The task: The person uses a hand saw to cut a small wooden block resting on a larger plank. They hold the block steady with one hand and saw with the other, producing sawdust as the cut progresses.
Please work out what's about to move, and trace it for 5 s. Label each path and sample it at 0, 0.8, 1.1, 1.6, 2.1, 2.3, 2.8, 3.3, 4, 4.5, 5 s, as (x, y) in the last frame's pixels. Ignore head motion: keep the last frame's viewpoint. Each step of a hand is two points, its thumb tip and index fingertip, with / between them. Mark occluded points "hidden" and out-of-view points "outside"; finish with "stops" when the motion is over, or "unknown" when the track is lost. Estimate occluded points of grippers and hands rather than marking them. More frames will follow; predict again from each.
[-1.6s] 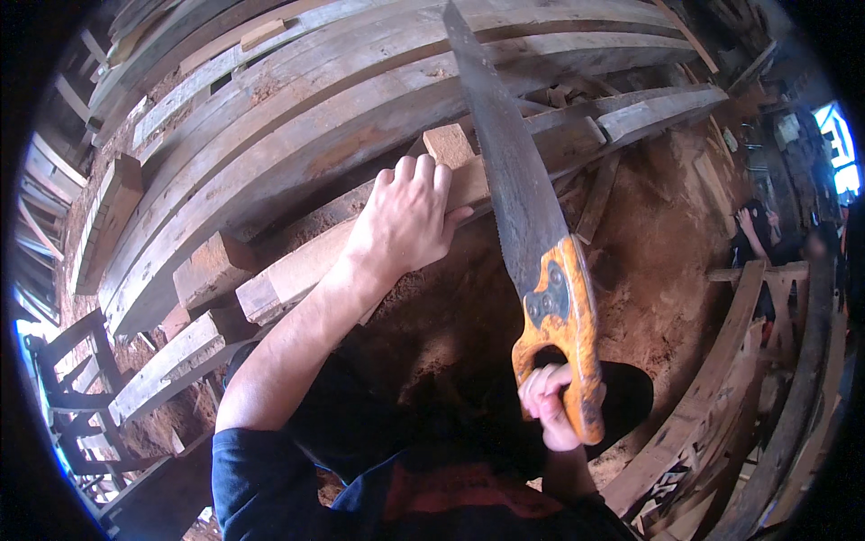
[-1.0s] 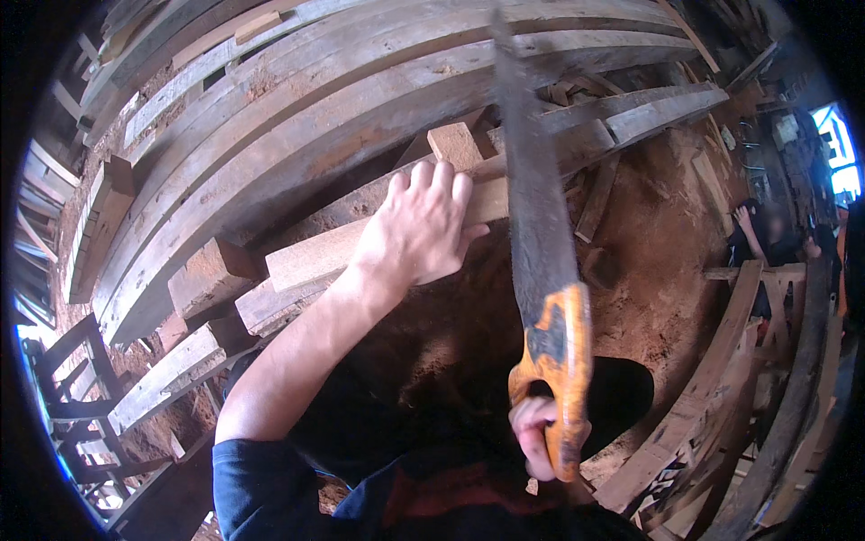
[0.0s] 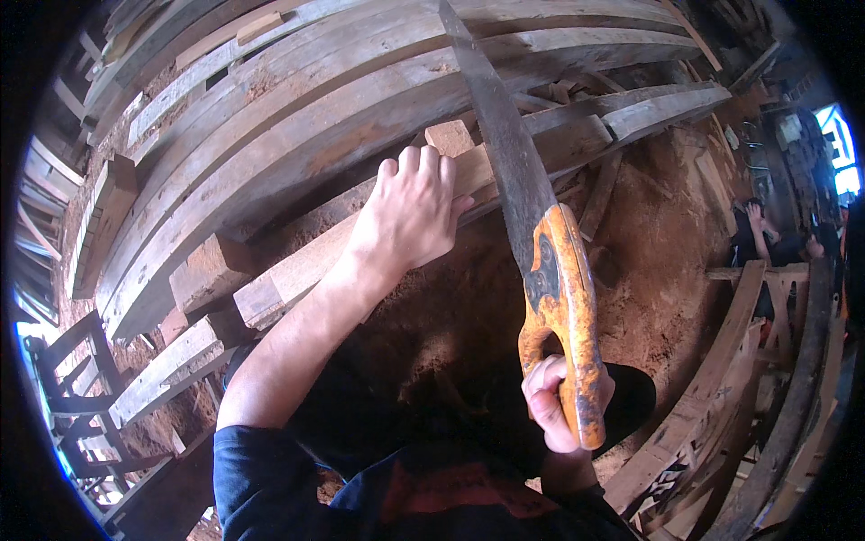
hand saw with orange handle: (534, 216) (529, 189) (531, 225) (542, 257) (543, 231) (538, 218) (550, 267) (562, 256) (562, 230) (540, 226) (530, 230)
left hand: (465, 201)/(437, 177) (470, 215)/(444, 183) (459, 193)/(432, 168) (471, 204)/(446, 170) (470, 216)/(451, 182) (470, 212)/(448, 180) (472, 215)/(452, 182) (464, 190)/(442, 160) (462, 215)/(441, 182) stops
right hand: (514, 397)/(534, 381) (504, 365)/(515, 368) (511, 410)/(531, 396) (503, 426)/(521, 423) (514, 403)/(526, 401) (508, 379)/(514, 391) (512, 434)/(529, 430) (521, 441)/(545, 415) (533, 428)/(556, 405) (519, 418)/(540, 392) (509, 399)/(519, 392)

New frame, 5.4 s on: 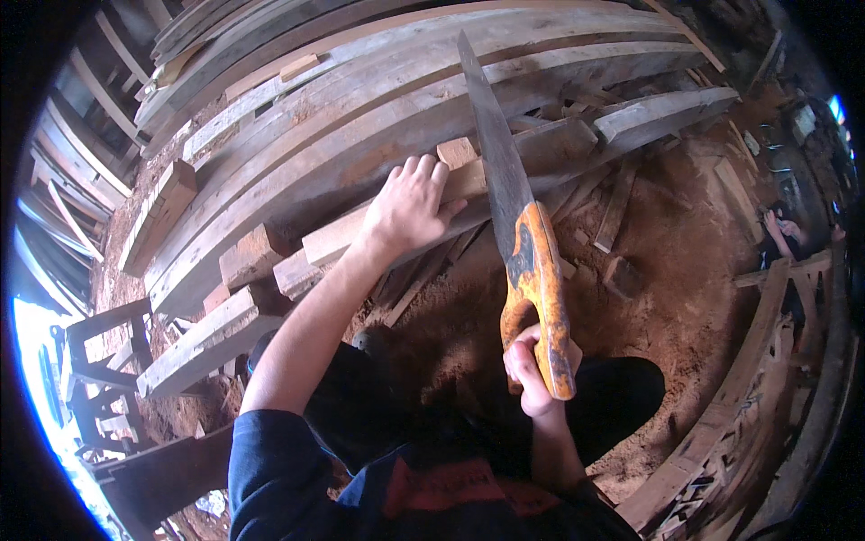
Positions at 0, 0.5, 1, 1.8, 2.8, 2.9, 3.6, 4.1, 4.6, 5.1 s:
hand saw with orange handle: (516, 212) (511, 214) (515, 221) (515, 206) (525, 200) (532, 201) (546, 201) (543, 207) stops
short light wooden block: (345, 233) (345, 234) (346, 240) (335, 245) (359, 239) (358, 239) (372, 233) (367, 233) (363, 228) (362, 229)
left hand: (462, 203)/(439, 176) (458, 207)/(435, 179) (459, 215)/(437, 185) (464, 216)/(445, 175) (477, 210)/(457, 178) (481, 208)/(460, 178) (490, 207)/(474, 165) stops
right hand: (509, 348)/(516, 349) (504, 351)/(513, 354) (500, 374)/(509, 368) (514, 361)/(524, 360) (517, 360)/(525, 355) (528, 360)/(534, 354) (544, 360)/(548, 346) (530, 358)/(536, 355) (523, 360)/(533, 353) (520, 360)/(530, 357)

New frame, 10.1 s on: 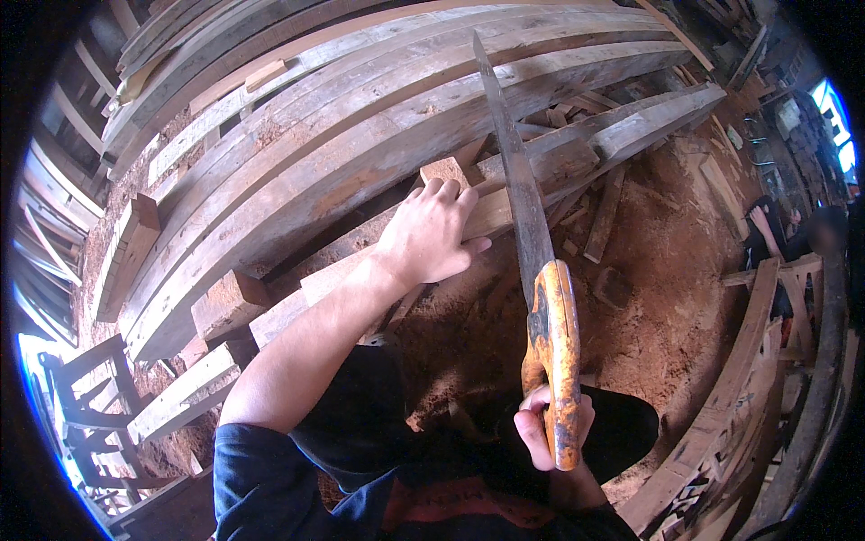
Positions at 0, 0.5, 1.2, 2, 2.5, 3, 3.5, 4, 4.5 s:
hand saw with orange handle: (534, 249) (544, 247) (554, 245) (553, 265) (537, 214) (537, 274) (531, 262) (535, 278) (532, 252)
short light wooden block: (343, 272) (345, 271) (351, 269) (349, 272) (346, 274) (332, 262) (333, 266) (332, 259) (326, 263)
left hand: (484, 243)/(463, 199) (483, 240)/(461, 196) (488, 240)/(456, 200) (480, 236)/(453, 208) (482, 243)/(455, 212) (464, 221)/(435, 192) (466, 218)/(437, 191) (465, 225)/(441, 196) (455, 215)/(430, 188)
right hand: (510, 411)/(527, 412) (520, 408)/(529, 410) (559, 414)/(566, 390) (537, 443)/(551, 429) (509, 367)/(529, 364) (528, 441)/(542, 429) (498, 451)/(524, 433) (510, 454)/(526, 437) (521, 426)/(538, 411)

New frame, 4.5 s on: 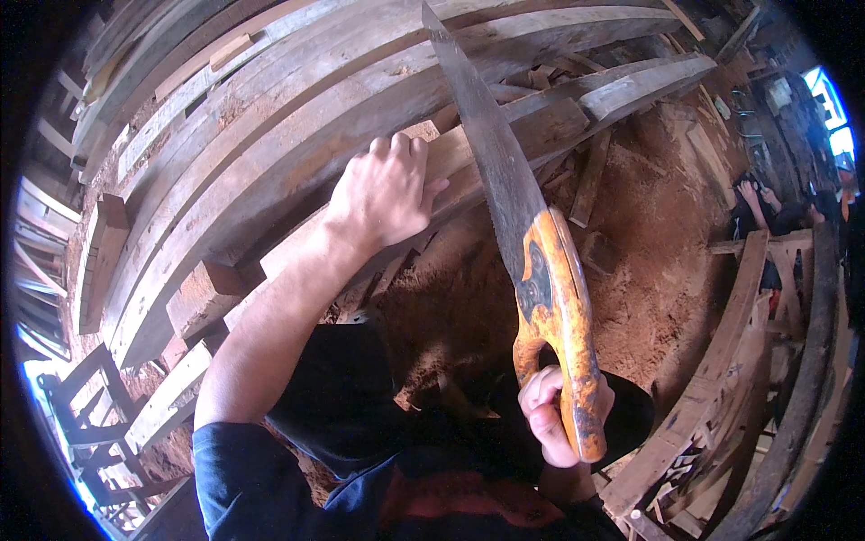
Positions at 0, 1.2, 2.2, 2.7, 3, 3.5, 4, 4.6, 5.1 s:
hand saw with orange handle: (524, 223) (534, 237) (555, 219) (674, 195) (613, 206) (575, 203) stops
short light wooden block: (300, 243) (312, 232) (337, 246) (326, 243) (322, 241) stops
left hand: (437, 182)/(409, 154) (451, 196)/(427, 161) (473, 235)/(454, 196) (466, 206)/(443, 164) (462, 207)/(444, 165) (469, 215)/(444, 165) stops
right hand: (518, 413)/(535, 395) (513, 429)/(531, 409) (516, 387)/(531, 379) (659, 375)/(650, 363) (607, 376)/(609, 357) (564, 369)/(569, 355) (559, 364)/(564, 358) (551, 364)/(555, 363) (569, 360)/(573, 353)

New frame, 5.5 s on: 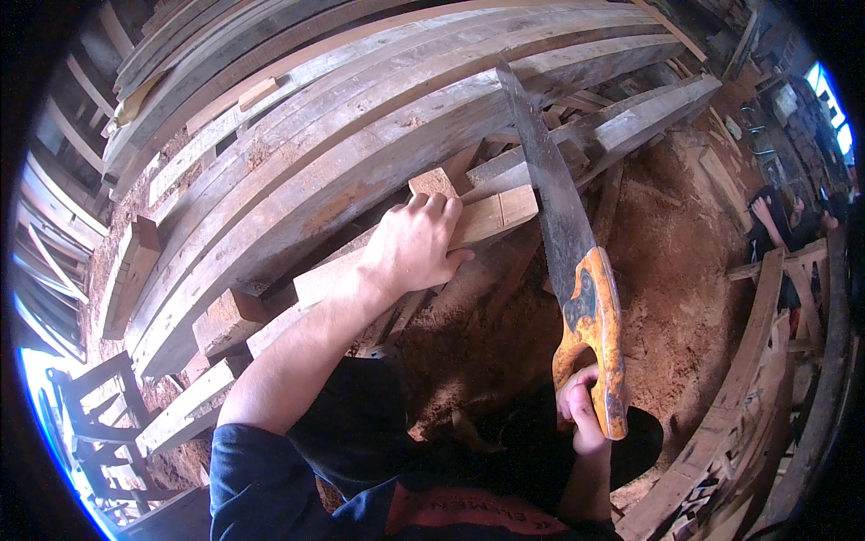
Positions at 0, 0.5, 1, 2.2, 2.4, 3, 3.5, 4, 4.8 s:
hand saw with orange handle: (570, 243) (568, 242) (574, 246) (572, 247) (577, 246) (585, 241) (543, 236) (532, 229) (511, 207)
left hand: (466, 255)/(448, 211) (463, 253)/(449, 210) (457, 274)/(449, 220) (461, 244)/(430, 221) (464, 244)/(431, 215) (466, 241)/(434, 215) (466, 242)/(434, 216) (466, 241)/(435, 215) (474, 250)/(439, 230)
right hand: (565, 395)/(572, 385) (564, 392)/(573, 385) (572, 393)/(575, 388) (564, 395)/(572, 386) (593, 396)/(587, 383) (553, 425)/(583, 414) (526, 414)/(554, 397) (528, 407)/(549, 396) (509, 360)/(529, 357)

